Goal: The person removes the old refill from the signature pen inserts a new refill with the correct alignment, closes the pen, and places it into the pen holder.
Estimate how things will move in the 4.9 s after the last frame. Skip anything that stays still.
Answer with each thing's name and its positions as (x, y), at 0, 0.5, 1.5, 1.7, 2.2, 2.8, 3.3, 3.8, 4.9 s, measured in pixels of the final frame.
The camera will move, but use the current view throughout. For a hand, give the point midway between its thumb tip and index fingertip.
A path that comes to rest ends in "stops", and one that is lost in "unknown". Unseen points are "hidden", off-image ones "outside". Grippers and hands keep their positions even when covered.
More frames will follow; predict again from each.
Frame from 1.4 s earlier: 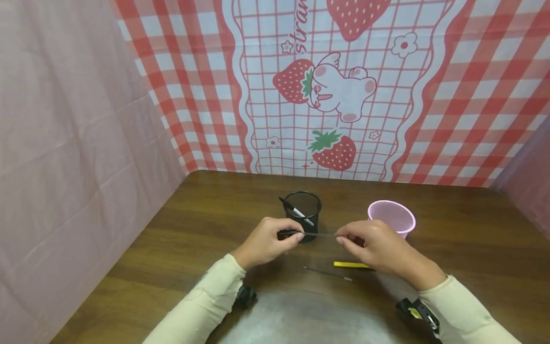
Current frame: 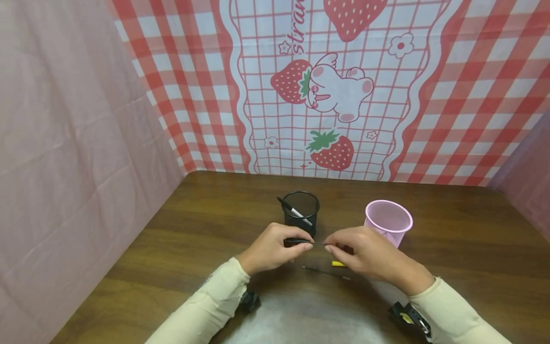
right hand: (329, 247) (328, 248) (330, 248) (331, 247) (336, 244) (338, 244) (341, 247) (346, 255) (354, 264)

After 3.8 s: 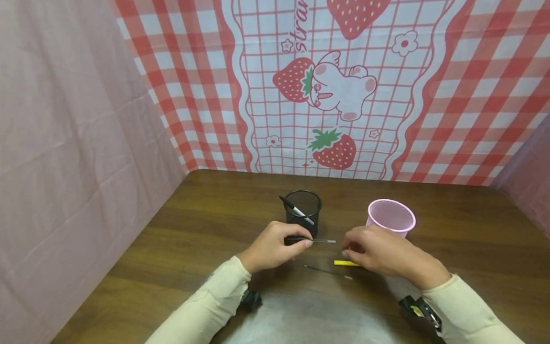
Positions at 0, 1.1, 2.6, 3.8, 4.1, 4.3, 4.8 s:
yellow pen barrel: (349, 263) (346, 264) (343, 248) (340, 239) stops
right hand: (348, 254) (357, 263) (353, 251) (351, 245) stops

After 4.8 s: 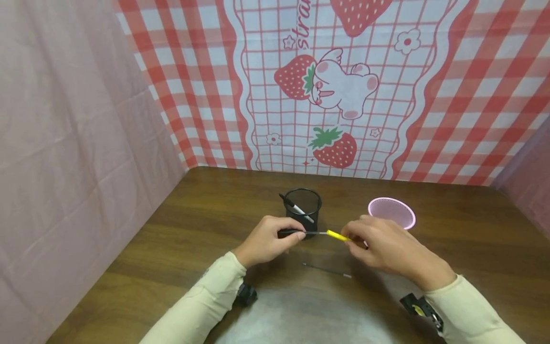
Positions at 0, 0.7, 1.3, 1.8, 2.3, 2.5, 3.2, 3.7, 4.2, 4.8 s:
black pen grip section: (290, 231) (291, 233) (291, 233) (291, 234) (290, 233) (291, 234) (294, 236) (296, 237) stops
yellow pen barrel: (342, 238) (342, 237) (343, 239) (341, 241) (344, 239) (342, 240) (338, 242) (332, 241) stops
left hand: (309, 234) (310, 236) (309, 236) (310, 237) (309, 236) (310, 237) (313, 240) (315, 240) (318, 241) (319, 244)
right hand: (349, 242) (349, 242) (349, 244) (347, 245) (350, 243) (347, 244) (341, 244) (335, 244) stops

